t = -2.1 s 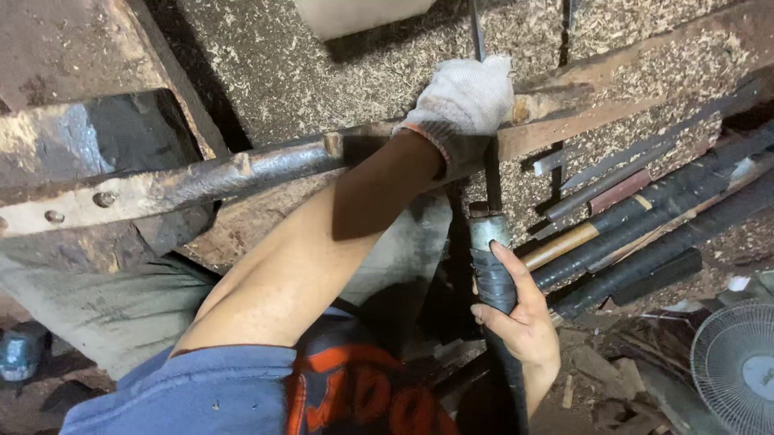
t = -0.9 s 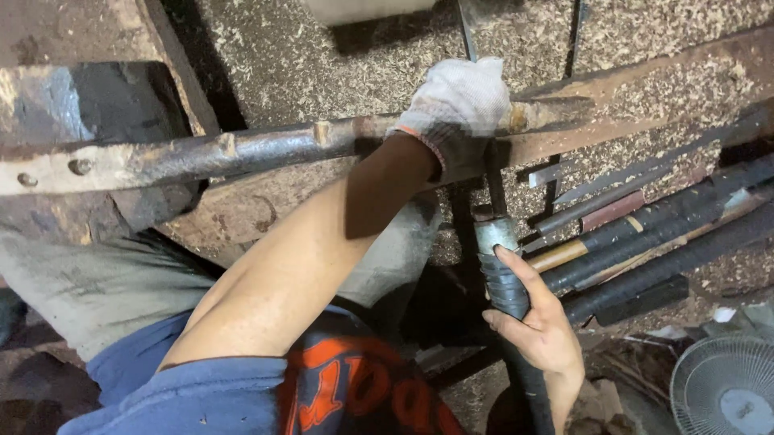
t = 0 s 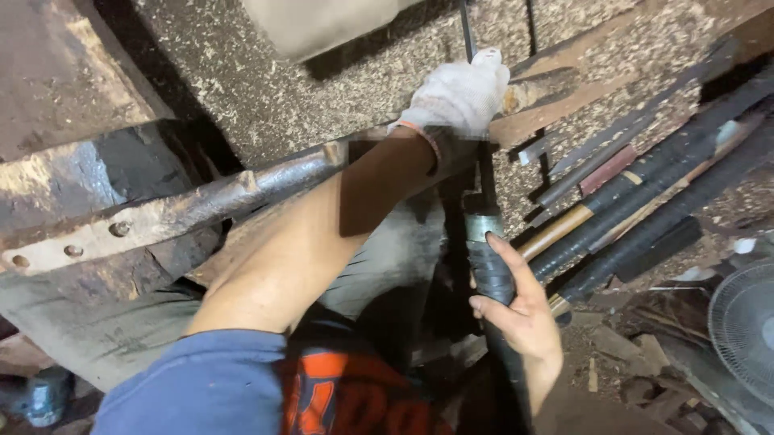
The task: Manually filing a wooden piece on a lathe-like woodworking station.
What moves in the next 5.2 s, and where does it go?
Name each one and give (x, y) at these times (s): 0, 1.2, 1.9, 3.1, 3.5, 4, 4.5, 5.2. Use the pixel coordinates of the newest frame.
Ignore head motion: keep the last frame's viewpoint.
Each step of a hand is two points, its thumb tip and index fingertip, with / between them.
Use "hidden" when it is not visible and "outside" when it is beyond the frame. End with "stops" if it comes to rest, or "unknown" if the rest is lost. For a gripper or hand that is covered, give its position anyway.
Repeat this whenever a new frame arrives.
long turning chisel with black taped handle: (486, 233) (513, 206) (490, 209) (496, 257) (467, 245) (455, 185) (466, 170) (449, 198)
metal tool rest bar with pegs and holes: (278, 181) (278, 181) (278, 181) (362, 95) (281, 137) (231, 158) stops
left hand: (499, 79)/(491, 77) (488, 111)/(481, 94) (478, 92)/(483, 74) (434, 139)/(439, 35) (287, 155)/(265, 113) (410, 96)/(426, 71) (413, 79)/(411, 67) (423, 75)/(416, 74)
right hand: (474, 308)/(490, 240) (525, 294)/(522, 224) (486, 294)/(497, 224) (484, 329)/(508, 250) (461, 317)/(484, 238) (482, 263)/(466, 171) (503, 250)/(488, 174) (454, 281)/(465, 213)

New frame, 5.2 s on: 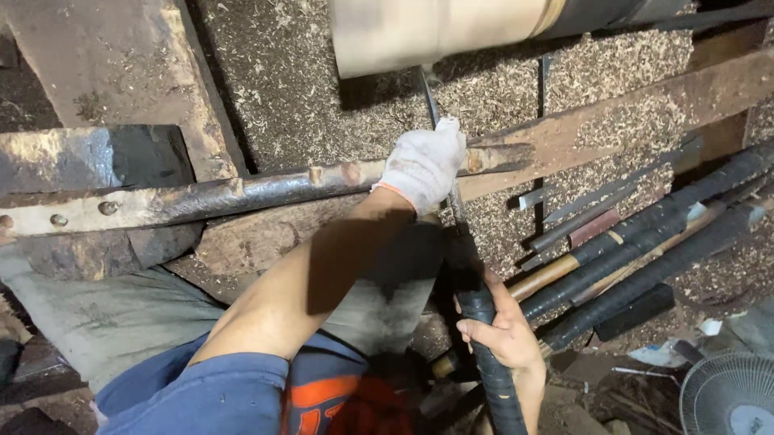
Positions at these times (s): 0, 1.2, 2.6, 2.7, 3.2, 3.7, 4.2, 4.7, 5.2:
long turning chisel with black taped handle: (464, 251) (499, 238) (458, 270) (461, 265) (489, 249) (492, 245) (478, 259) (454, 267) (470, 259)
left hand: (453, 143)/(447, 140) (449, 154)/(443, 134) (465, 123)/(455, 137) (459, 122)/(454, 145) (450, 153)/(445, 139) (451, 160)/(453, 149) (457, 155)/(455, 137) (465, 133)/(463, 133) (461, 155)/(456, 145)
right hand: (462, 331)/(477, 267) (520, 310)/(510, 250) (447, 340)/(464, 275) (453, 340)/(467, 274) (502, 323)/(496, 264) (509, 319)/(500, 262) (475, 335)/(482, 273) (436, 339)/(455, 278) (464, 334)/(474, 272)

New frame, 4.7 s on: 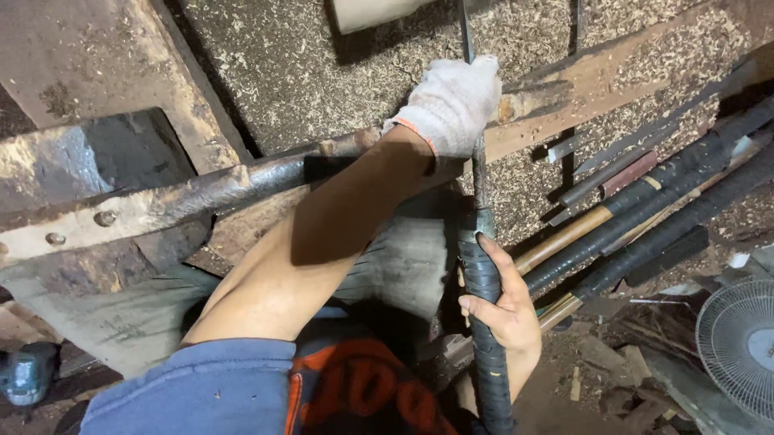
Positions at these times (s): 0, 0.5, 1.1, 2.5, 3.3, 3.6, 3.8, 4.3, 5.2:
long turning chisel with black taped handle: (478, 230) (494, 220) (522, 202) (478, 230) (511, 217) (490, 222) (478, 219) (508, 208) (503, 211)
left hand: (486, 77)/(482, 78) (480, 104)/(474, 93) (477, 106)/(476, 94) (473, 116)/(488, 95) (487, 112)/(485, 96) (485, 107)/(486, 88) (483, 93)/(496, 73) (466, 78)/(455, 90) (467, 101)/(461, 84)
right hand: (462, 306)/(479, 241) (490, 298)/(499, 233) (538, 281)/(528, 217) (461, 298)/(474, 249) (512, 295)/(516, 232) (480, 296)/(495, 233) (463, 291)/(482, 231) (519, 287)/(509, 220) (508, 286)/(503, 229)

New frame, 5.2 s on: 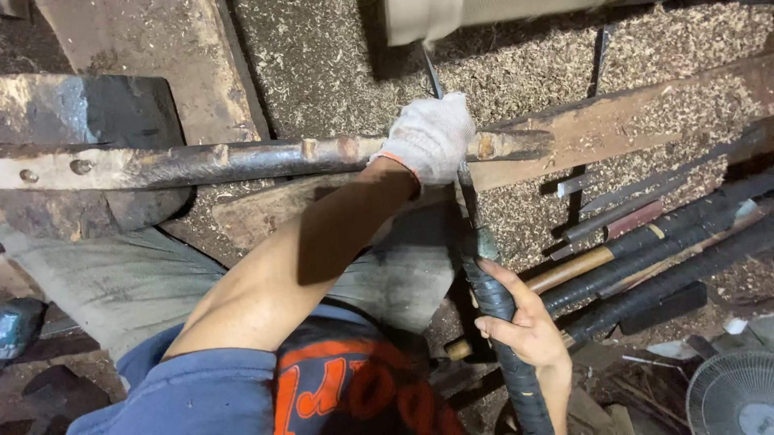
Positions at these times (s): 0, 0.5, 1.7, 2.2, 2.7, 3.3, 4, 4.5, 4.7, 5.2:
long turning chisel with black taped handle: (479, 248) (462, 249) (484, 239) (460, 248) (478, 242) (490, 235) (463, 247) (455, 247) (469, 241) (493, 229)
left hand: (451, 133)/(447, 117) (453, 128)/(450, 119) (450, 142)/(452, 125) (449, 149)/(453, 132) (451, 138)/(449, 117) (448, 139)/(448, 121) (450, 144)/(453, 125) (458, 137)/(459, 118) (450, 146)/(455, 125) (458, 144)/(456, 125)
right hand: (478, 327)/(480, 266) (449, 329)/(458, 270) (486, 317)/(484, 260) (448, 327)/(456, 271) (483, 322)/(477, 265) (497, 313)/(488, 263) (452, 324)/(457, 274) (443, 322)/(451, 272) (461, 318)/(463, 267) (499, 306)/(490, 257)

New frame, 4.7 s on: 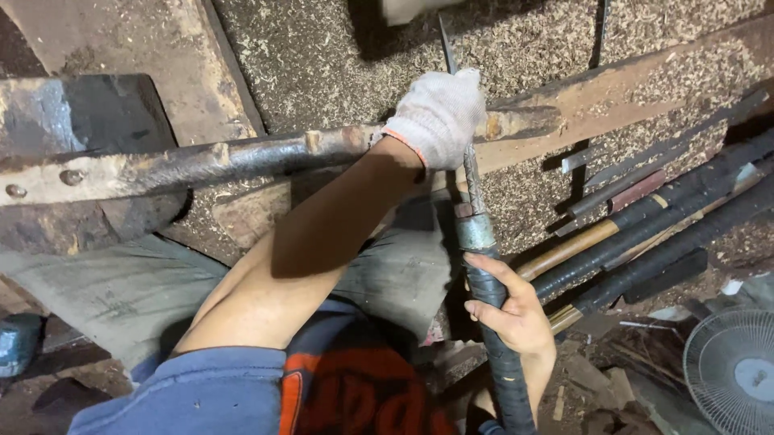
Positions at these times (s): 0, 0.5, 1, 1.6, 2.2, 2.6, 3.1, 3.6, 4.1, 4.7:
long turning chisel with black taped handle: (475, 234) (501, 222) (490, 230) (459, 236) (484, 227) (498, 221) (495, 224) (470, 238) (490, 228) (502, 226)
left hand: (455, 136)/(460, 114) (463, 134)/(461, 114) (461, 134)/(461, 115) (457, 144)/(467, 118) (460, 136)/(461, 115) (464, 132)/(464, 113) (464, 126)/(465, 111) (470, 122)/(475, 107) (471, 124)/(476, 97) (470, 122)/(471, 104)
right hand: (468, 311)/(470, 260) (506, 299)/(497, 250) (486, 307)/(485, 256) (442, 310)/(451, 262) (480, 302)/(478, 254) (503, 297)/(495, 249) (489, 302)/(485, 252) (451, 309)/(460, 266) (480, 307)/(482, 255) (499, 307)/(495, 255)

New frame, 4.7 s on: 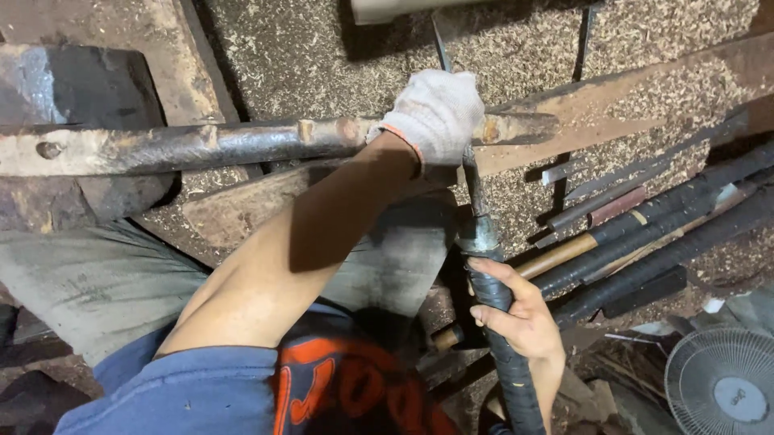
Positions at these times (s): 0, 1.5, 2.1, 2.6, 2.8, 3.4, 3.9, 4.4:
long turning chisel with black taped handle: (480, 237) (443, 289) (440, 267) (429, 252) (426, 249) (443, 247) (432, 252) (421, 251)
metal tool rest bar with pegs and holes: (256, 143) (256, 143) (270, 142) (298, 167) (291, 168) stops
left hand: (454, 132)/(455, 114) (425, 21)/outside (235, 150)/(227, 137) (418, 159)/(425, 138) (417, 159)/(422, 134) (416, 161)/(417, 139) (414, 167)/(417, 145) (411, 165)/(418, 135)
right hand: (474, 317)/(472, 266) (428, 370)/(459, 292) (439, 348)/(463, 264) (415, 334)/(448, 246) (406, 331)/(441, 246) (442, 329)/(461, 242) (424, 335)/(452, 252) (404, 334)/(440, 256)

